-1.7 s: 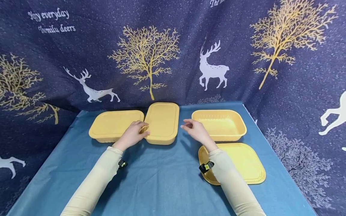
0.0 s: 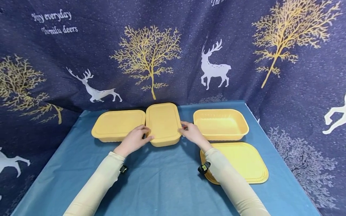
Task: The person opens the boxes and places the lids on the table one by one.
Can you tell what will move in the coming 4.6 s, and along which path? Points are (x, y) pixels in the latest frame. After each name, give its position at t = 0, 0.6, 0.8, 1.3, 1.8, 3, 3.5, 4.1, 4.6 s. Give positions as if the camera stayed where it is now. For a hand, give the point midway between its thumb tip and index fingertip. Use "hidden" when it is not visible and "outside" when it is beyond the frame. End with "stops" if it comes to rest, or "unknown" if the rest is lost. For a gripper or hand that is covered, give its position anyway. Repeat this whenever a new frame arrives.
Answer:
left hand: (152, 135) (148, 128) (148, 126) (151, 128) (154, 135) (149, 133) (149, 133) (150, 133) (152, 136)
right hand: (178, 125) (178, 130) (177, 132) (181, 131) (185, 130) (185, 126) stops

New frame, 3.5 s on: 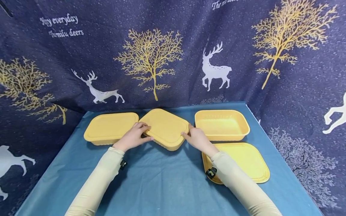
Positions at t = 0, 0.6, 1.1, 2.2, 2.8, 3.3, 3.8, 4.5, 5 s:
yellow plastic box: (165, 137) (165, 135) (164, 134) (166, 132) (166, 131) stops
left hand: (151, 133) (152, 133) (155, 136) (152, 132) (152, 132) (152, 131) (152, 130) (151, 128) (147, 128)
right hand: (185, 128) (185, 126) (185, 126) (183, 136) (183, 131) (183, 130) stops

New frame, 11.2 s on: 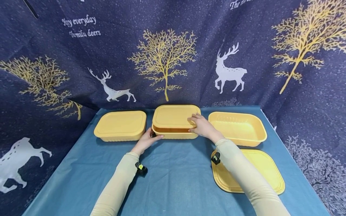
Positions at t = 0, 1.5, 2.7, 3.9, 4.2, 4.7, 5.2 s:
yellow plastic lid: (177, 116) (177, 116) (177, 113) (177, 112) (177, 112) (177, 111) (177, 109)
right hand: (188, 125) (187, 124) (188, 119) (189, 115) (189, 115) (189, 113) (191, 110)

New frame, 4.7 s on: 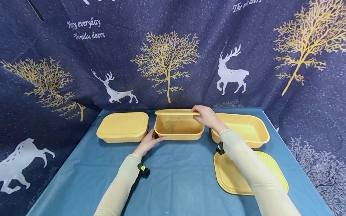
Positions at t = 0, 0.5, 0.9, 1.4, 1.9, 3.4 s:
right hand: (192, 115) (194, 111) (195, 110) (196, 110) (197, 110) (198, 115)

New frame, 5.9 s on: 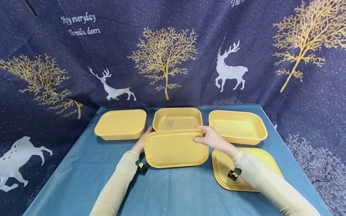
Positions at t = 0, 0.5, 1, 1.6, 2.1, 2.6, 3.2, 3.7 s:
yellow plastic lid: (176, 148) (176, 151) (177, 152) (178, 154) (180, 156) stops
right hand: (193, 138) (192, 139) (193, 136) (191, 139) (192, 142) (193, 144) stops

